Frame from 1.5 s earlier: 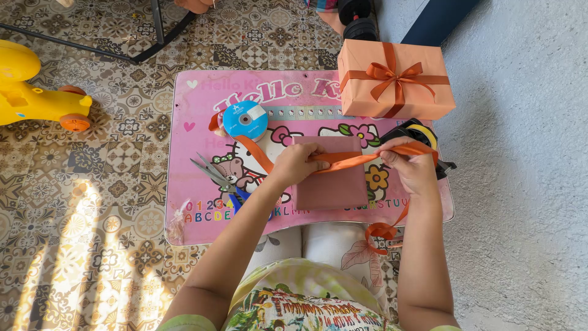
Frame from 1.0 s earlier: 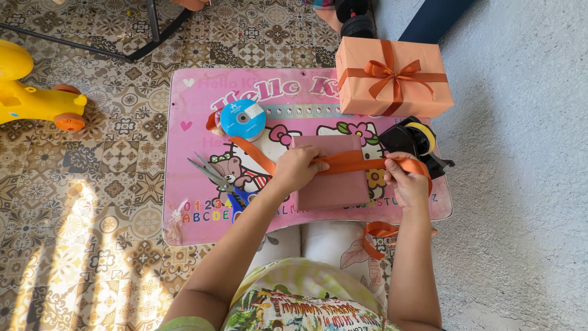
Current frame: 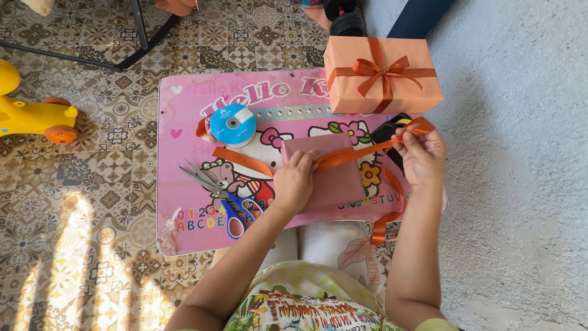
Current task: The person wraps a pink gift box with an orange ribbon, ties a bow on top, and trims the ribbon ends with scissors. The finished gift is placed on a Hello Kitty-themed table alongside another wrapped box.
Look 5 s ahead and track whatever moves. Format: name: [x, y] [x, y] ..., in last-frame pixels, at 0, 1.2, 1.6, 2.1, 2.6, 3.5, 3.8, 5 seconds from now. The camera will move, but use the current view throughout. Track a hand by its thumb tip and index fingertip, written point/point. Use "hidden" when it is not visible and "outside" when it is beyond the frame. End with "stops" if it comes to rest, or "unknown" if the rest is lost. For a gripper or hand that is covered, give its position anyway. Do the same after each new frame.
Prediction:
pink wrapped gift box: [322, 172] [325, 175] [322, 176] [320, 182] [315, 184] [311, 183] [307, 183] [309, 175]
long orange ribbon: [336, 158] [334, 158] [331, 163] [308, 171] [296, 171] [299, 174] [297, 175] [294, 169]
left hand: [313, 164]/[318, 152] [321, 170]/[322, 161] [320, 172]/[320, 162] [286, 167]/[285, 161] [219, 188]/[219, 188] [216, 206]/[216, 208] [205, 214]/[205, 217] [216, 215]/[209, 206]
right hand: [406, 134]/[410, 129] [337, 99]/[348, 84] [355, 149]/[346, 130] [332, 169]/[328, 152] [333, 164]/[331, 151] [343, 168]/[347, 164] [343, 160]/[348, 155] [287, 206]/[318, 170]

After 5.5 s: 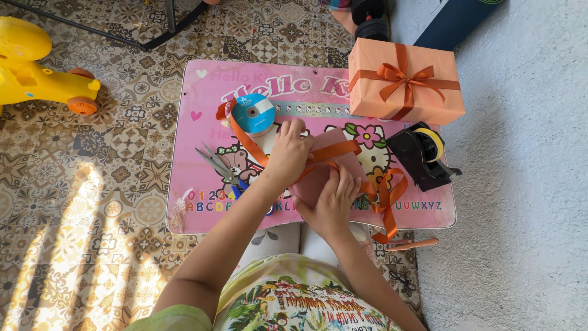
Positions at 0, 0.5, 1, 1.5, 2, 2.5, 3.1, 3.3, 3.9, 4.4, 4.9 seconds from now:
long orange ribbon: [326, 154] [324, 155] [321, 162] [328, 162] [325, 154] [327, 158] [328, 159] [329, 158] [334, 154] [336, 153] [341, 154]
left hand: [312, 157]/[309, 143] [300, 162]/[299, 153] [289, 170]/[292, 159] [293, 172]/[288, 168] [297, 155]/[289, 151] [290, 166]/[287, 166] [291, 155]/[287, 152] [289, 159]/[289, 154] [319, 150]/[318, 139] [322, 145]/[316, 143] [329, 155]/[320, 151]
right hand: [295, 199]/[333, 167] [295, 197]/[333, 168] [337, 170]/[345, 166] [380, 140]/[375, 140] [375, 149]/[372, 150] [370, 153]/[364, 154] [383, 151]/[379, 154] [384, 150]/[380, 153] [382, 149]/[377, 151] [381, 151]/[377, 153] [388, 144]/[387, 145]

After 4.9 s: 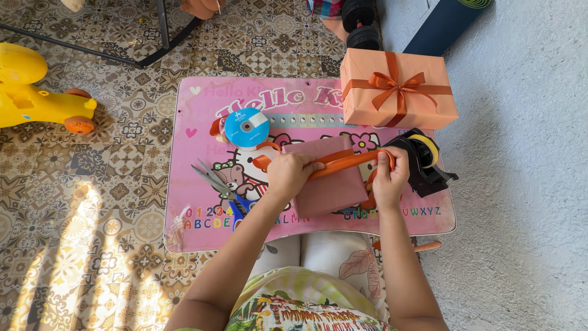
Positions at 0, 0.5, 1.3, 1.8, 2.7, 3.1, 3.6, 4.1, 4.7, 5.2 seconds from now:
long orange ribbon: [335, 165] [337, 162] [333, 160] [337, 159] [329, 159] [329, 154] [330, 156] [329, 158] [331, 158] [332, 162]
left hand: [323, 166]/[315, 162] [325, 170]/[316, 163] [317, 166]/[314, 164] [319, 167]/[316, 164] [318, 166]/[319, 162] [324, 161]/[318, 158] [323, 160]/[318, 157] stops
right hand: [381, 153]/[381, 154] [377, 147]/[378, 147] [342, 122]/[362, 105] [352, 150]/[371, 141] [348, 168]/[353, 166] [326, 168]/[333, 154] [330, 165]/[334, 166] [334, 186]/[348, 163] [378, 208]/[372, 186] [427, 241]/[415, 249]

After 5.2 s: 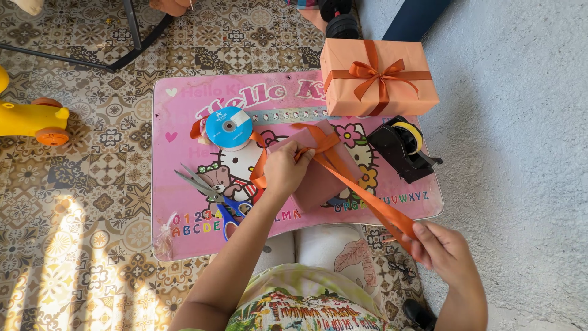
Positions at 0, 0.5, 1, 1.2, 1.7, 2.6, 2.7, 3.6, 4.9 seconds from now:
left hand: [313, 151]/[306, 152] [316, 153]/[305, 154] [318, 154]/[300, 158] [320, 156]/[303, 157] [316, 155]/[310, 155] [315, 155]/[308, 147] [314, 160]/[308, 145] stops
right hand: [419, 227]/[407, 236] [363, 214]/[372, 196] [323, 165]/[326, 168] [332, 160]/[326, 164] [342, 190]/[339, 195] [321, 162]/[332, 154] [320, 164]/[329, 154] [323, 165]/[335, 155] [358, 213]/[356, 216]

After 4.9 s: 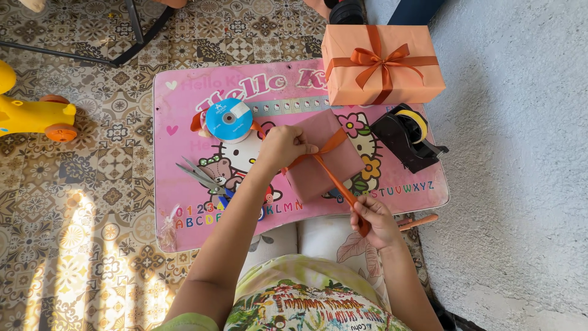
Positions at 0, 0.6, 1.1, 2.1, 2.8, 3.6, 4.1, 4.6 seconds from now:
long orange ribbon: [319, 155] [317, 153] [319, 150] [321, 152] [316, 147] stops
left hand: [315, 152]/[299, 147] [307, 148]/[297, 144] [309, 148]/[308, 147] [312, 143]/[312, 138] [307, 163]/[305, 142] [315, 149]/[311, 140] [311, 136]/[316, 123] [310, 138]/[323, 129]
right hand: [359, 204]/[356, 208] [356, 203]/[362, 202] [347, 166]/[348, 162] [342, 166]/[350, 154] [325, 151]/[328, 141] [322, 148]/[329, 140] [323, 147]/[330, 135] [323, 151]/[328, 133]

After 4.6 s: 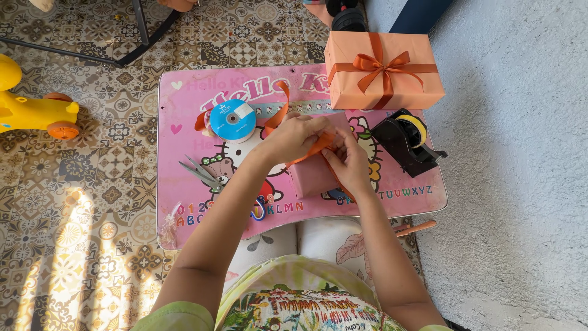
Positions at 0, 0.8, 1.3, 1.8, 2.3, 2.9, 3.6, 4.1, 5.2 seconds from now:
pink wrapped gift box: [322, 155] [322, 155] [322, 155] [322, 155] [322, 155] [321, 153] [325, 155] [318, 156] [333, 164]
long orange ribbon: [322, 143] [325, 138] [325, 147] [330, 145] [322, 144] [322, 145] [341, 136] [340, 124] [330, 140]
left hand: [313, 137]/[326, 129] [311, 140]/[329, 129] [313, 141]/[314, 131] [305, 137]/[303, 126] [309, 152]/[304, 128] [319, 139]/[313, 141] [314, 151]/[312, 147] [314, 139]/[312, 134] [315, 138]/[315, 114]
right hand: [325, 151]/[331, 134] [328, 147]/[332, 141] [331, 145]/[340, 142] [340, 140]/[338, 132] [340, 137]/[339, 132] [334, 136]/[339, 135] [507, 6]/outside [432, 157]/[423, 106] [316, 128]/[322, 109]

